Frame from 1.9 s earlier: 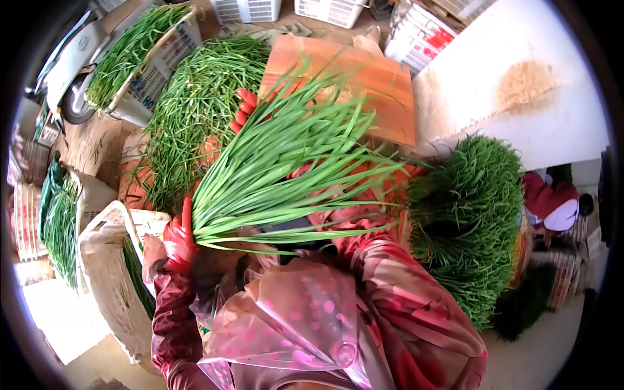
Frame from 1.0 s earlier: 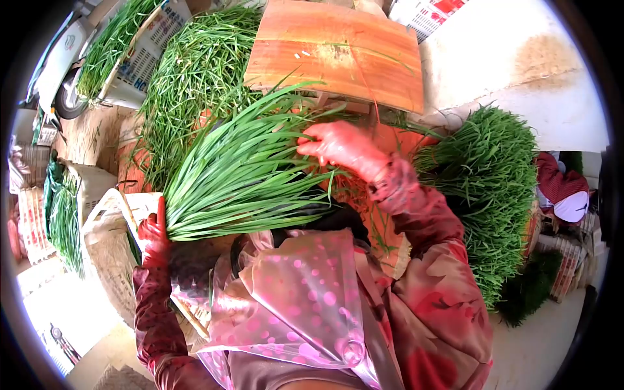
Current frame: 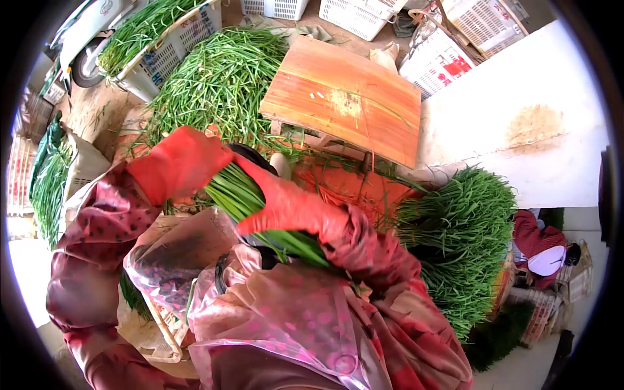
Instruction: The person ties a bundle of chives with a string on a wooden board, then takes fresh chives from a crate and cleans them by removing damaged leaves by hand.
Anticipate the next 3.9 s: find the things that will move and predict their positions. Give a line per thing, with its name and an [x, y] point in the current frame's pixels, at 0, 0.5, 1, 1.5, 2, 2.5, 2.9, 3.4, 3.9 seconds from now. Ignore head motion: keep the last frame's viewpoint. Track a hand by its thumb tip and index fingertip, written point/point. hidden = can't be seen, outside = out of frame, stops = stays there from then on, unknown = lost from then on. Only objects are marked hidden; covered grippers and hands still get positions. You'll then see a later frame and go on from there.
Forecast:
bunch of green chives: [249, 203] [334, 176] [392, 106] [353, 93] [368, 105] stops
white crate with sack lining: [146, 312] [146, 312] [146, 312] [146, 312] [146, 312] [83, 270] [96, 248] [104, 249] [95, 252]
left hand: [208, 168]/[215, 159] [292, 138]/[313, 125] [233, 175]/[235, 139] [208, 217]/[199, 190] [121, 318]/[117, 314] [122, 266]/[112, 269] [126, 233]/[108, 233] [128, 233]/[120, 234] [122, 237]/[116, 240]
right hand: [238, 238]/[233, 149] [316, 183]/[314, 163] [378, 105]/[383, 95] [350, 104]/[355, 75] [170, 138]/[159, 122] [107, 185]/[105, 174] [108, 183]/[107, 171] [107, 183]/[106, 171] [99, 196]/[84, 189]

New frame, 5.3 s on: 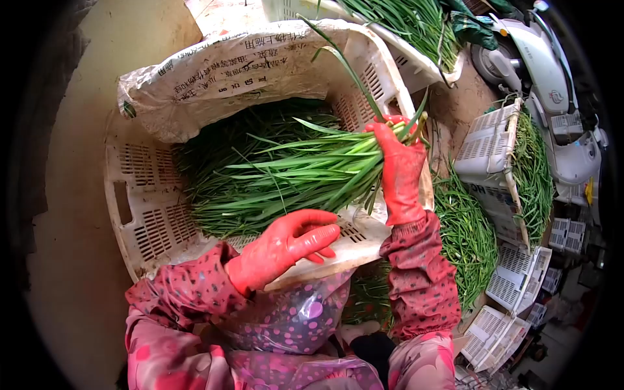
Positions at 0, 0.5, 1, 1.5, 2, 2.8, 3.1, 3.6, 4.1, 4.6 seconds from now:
bunch of green chives: [312, 171] [388, 264] [411, 283] [408, 286] [412, 266] [448, 365] [454, 375] [403, 313] [431, 320] [391, 375]
left hand: [331, 231]/[332, 222] [357, 284]/[394, 293] [407, 291]/[432, 298] [398, 281]/[424, 284] [398, 264]/[420, 267] [422, 382]/[423, 376] outside/[421, 380] [382, 320]/[396, 310] [389, 331]/[397, 313] [400, 365]/[400, 374]
right hand: [377, 126]/[381, 119] [317, 375]/[325, 361] [382, 387]/[407, 386] outside outside [441, 383]/[434, 360] [462, 378]/[464, 363] [388, 337]/[399, 323] [408, 321]/[416, 317] [368, 389]/[382, 383]

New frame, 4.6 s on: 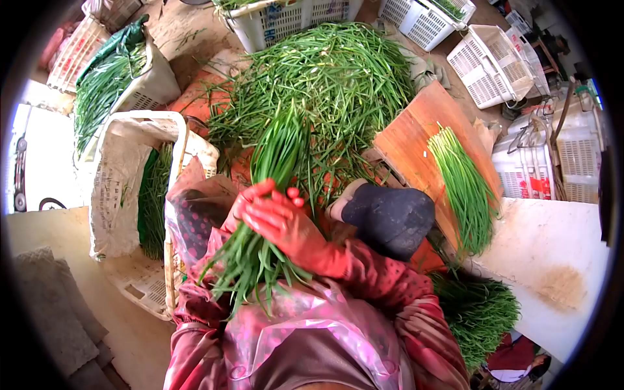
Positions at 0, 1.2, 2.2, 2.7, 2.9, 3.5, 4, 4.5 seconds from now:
bunch of green chives: [268, 200] [218, 233] [230, 253] [227, 248] [214, 234] [191, 225] stops
left hand: [271, 184]/[287, 189] [207, 299]/[194, 271] [225, 309]/[200, 275] [213, 312]/[211, 289] [199, 304]/[199, 286] [187, 291]/[184, 279] stops
right hand: [270, 233]/[250, 215] [241, 170]/[250, 173] [289, 159]/[296, 162] [281, 154]/[271, 165] [248, 189]/[238, 193] [209, 182]/[216, 186] [200, 192]/[207, 184] [213, 201]/[219, 200]

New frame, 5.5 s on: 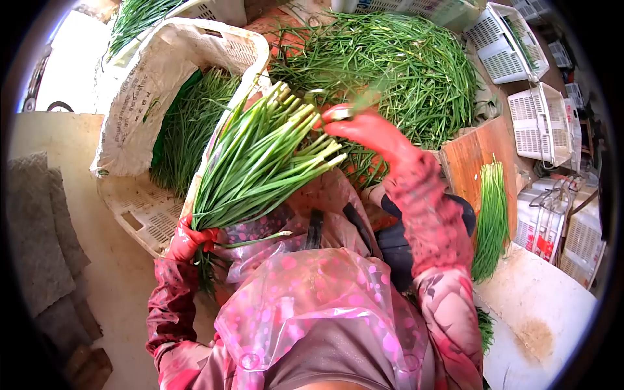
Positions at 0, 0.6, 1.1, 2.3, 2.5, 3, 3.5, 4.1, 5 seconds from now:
bunch of green chives: [249, 166] [264, 176] [262, 177] [255, 185] [252, 182] [252, 186] [257, 190] [258, 192] [253, 190]
left hand: [213, 234]/[214, 227] [209, 228]/[212, 220] [207, 228]/[211, 222] [212, 233]/[212, 221] [209, 233]/[209, 222] [212, 235]/[211, 221] [208, 243]/[209, 237] [211, 246]/[212, 241] [212, 250]/[211, 244]
right hand: [327, 131]/[319, 125] [358, 137]/[344, 144] [325, 119]/[315, 119] [281, 145]/[281, 143] [275, 132]/[293, 146] [301, 132]/[302, 135] [300, 139]/[288, 125] [325, 126]/[314, 143] [284, 146]/[270, 134]

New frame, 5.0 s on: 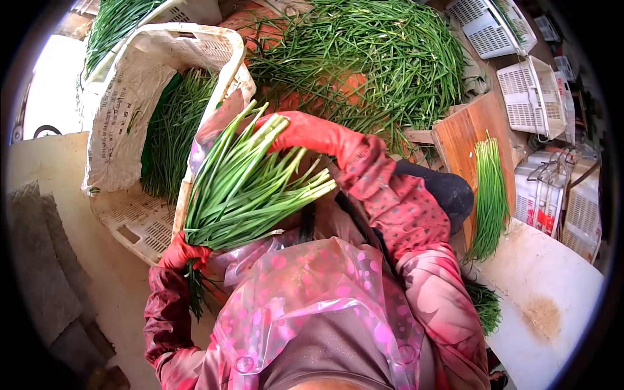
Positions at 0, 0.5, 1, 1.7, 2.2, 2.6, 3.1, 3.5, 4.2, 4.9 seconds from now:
bunch of green chives: [242, 190] [240, 182] [229, 186] [237, 190] [245, 192] [258, 197] [265, 191] [286, 205] [323, 217] [318, 206]
left hand: [208, 256]/[206, 250] [208, 247]/[206, 243] [213, 262]/[214, 259] [231, 265]/[227, 261] [232, 266]/[227, 260] [233, 267]/[229, 255] [225, 252]/[218, 225] [227, 266]/[235, 228] [310, 236]/[320, 220] [273, 218]/[295, 208]
right hand: [266, 143]/[251, 132] [302, 123]/[319, 141] [323, 148]/[313, 148] [316, 173]/[312, 165] [375, 127]/[376, 111] [252, 123]/[244, 128] [329, 193]/[329, 200] [300, 184]/[294, 164] [343, 151]/[314, 136] [260, 283]/[254, 270]

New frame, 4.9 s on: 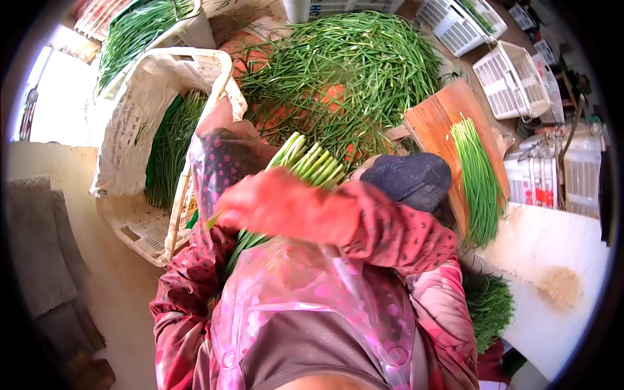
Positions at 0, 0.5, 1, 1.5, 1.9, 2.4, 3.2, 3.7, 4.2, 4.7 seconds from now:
bunch of green chives: [293, 180] [271, 219] [265, 195] [277, 199] [265, 188] [261, 188] [358, 54] [336, 104] [324, 137] [310, 124]
left hand: [252, 188]/[274, 187] [266, 214]/[278, 202] [257, 208]/[263, 189] [274, 216]/[280, 193] [256, 208]/[263, 184] [254, 191]/[267, 188] [190, 113]/[182, 85] [331, 96]/[322, 89] [325, 97]/[324, 117] [293, 101]/[347, 150]
right hand: [228, 219]/[225, 211] [99, 160]/[99, 166] [301, 166]/[298, 132] [295, 167]/[297, 167] [381, 87]/[380, 88] [269, 132]/[267, 114] outside [337, 28]/[339, 23] [309, 74]/[314, 68] [301, 95]/[305, 92]

